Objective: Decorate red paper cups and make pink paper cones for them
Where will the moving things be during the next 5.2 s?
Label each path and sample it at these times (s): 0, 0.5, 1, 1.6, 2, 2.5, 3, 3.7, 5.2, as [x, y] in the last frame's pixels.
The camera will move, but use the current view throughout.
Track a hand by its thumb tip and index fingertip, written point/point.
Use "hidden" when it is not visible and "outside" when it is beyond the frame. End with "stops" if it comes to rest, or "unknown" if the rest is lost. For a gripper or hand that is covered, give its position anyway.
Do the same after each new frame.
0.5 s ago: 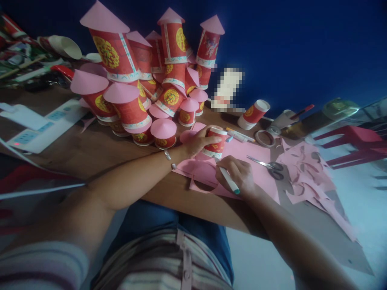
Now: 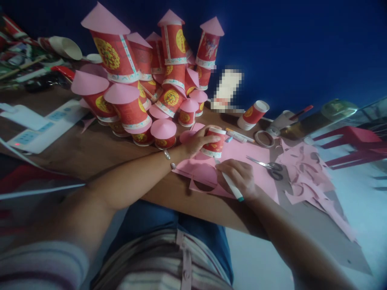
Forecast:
white marker with teal end: [232, 186] [230, 160] [230, 162] [229, 163] [232, 162] [237, 158] [239, 154] [236, 159] [233, 163]
left hand: [220, 139]/[220, 131] [216, 132]/[217, 124] [221, 134]/[220, 131] [219, 134]/[219, 132] [216, 132]/[214, 131] [215, 131]/[216, 131] [218, 133]/[217, 131] stops
right hand: [218, 170]/[215, 169] [224, 154]/[222, 146] [220, 156]/[222, 147] [223, 156]/[220, 150] [222, 154]/[223, 148] [227, 150]/[230, 142] [230, 148]/[231, 145] [228, 152]/[227, 142] [221, 156]/[225, 146]

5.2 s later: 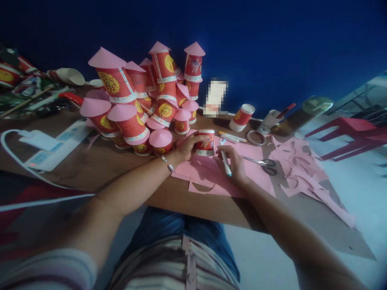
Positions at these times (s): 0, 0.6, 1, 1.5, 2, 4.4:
white marker with teal end: [226, 163] [231, 171] [225, 178] [226, 195] [229, 225] [225, 156]
right hand: [215, 158]/[217, 148] [216, 162]/[213, 155] [213, 167]/[210, 164] unknown

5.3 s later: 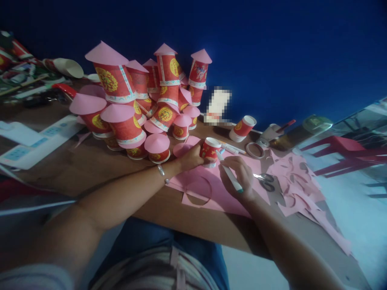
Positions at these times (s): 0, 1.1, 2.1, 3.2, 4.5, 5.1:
white marker with teal end: [231, 176] [223, 175] [235, 172] [231, 174] [230, 173] [232, 179]

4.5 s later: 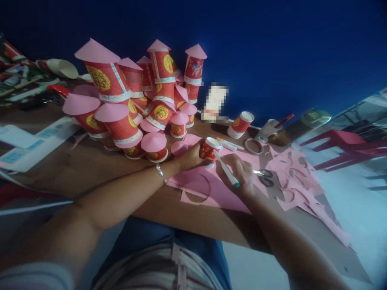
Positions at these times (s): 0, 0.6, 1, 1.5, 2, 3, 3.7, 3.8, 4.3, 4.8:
white marker with teal end: [227, 170] [229, 175] [226, 174] [228, 174] [235, 171] [232, 178] [221, 174] stops
right hand: [219, 162]/[219, 164] [219, 164]/[217, 163] [217, 165]/[215, 164] [220, 163]/[218, 164] [225, 160]/[224, 160] [220, 164]/[220, 166] [215, 165]/[213, 163] [215, 165]/[213, 164] [213, 167]/[212, 168] [213, 167]/[212, 168]

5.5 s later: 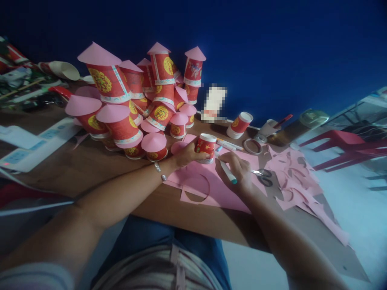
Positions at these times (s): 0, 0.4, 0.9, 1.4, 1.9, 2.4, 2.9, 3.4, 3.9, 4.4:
white marker with teal end: [227, 170] [224, 176] [221, 174] [226, 170] [232, 174] [238, 161] [234, 152] [223, 170] [223, 169] [230, 168]
right hand: [219, 162]/[218, 163] [216, 164]/[215, 165] [214, 164]/[212, 164] [219, 162]/[218, 162] [221, 162]/[220, 163] [222, 154]/[221, 155] [227, 148]/[227, 153] [214, 164]/[212, 162] [216, 164]/[213, 161] [219, 160]/[218, 158]

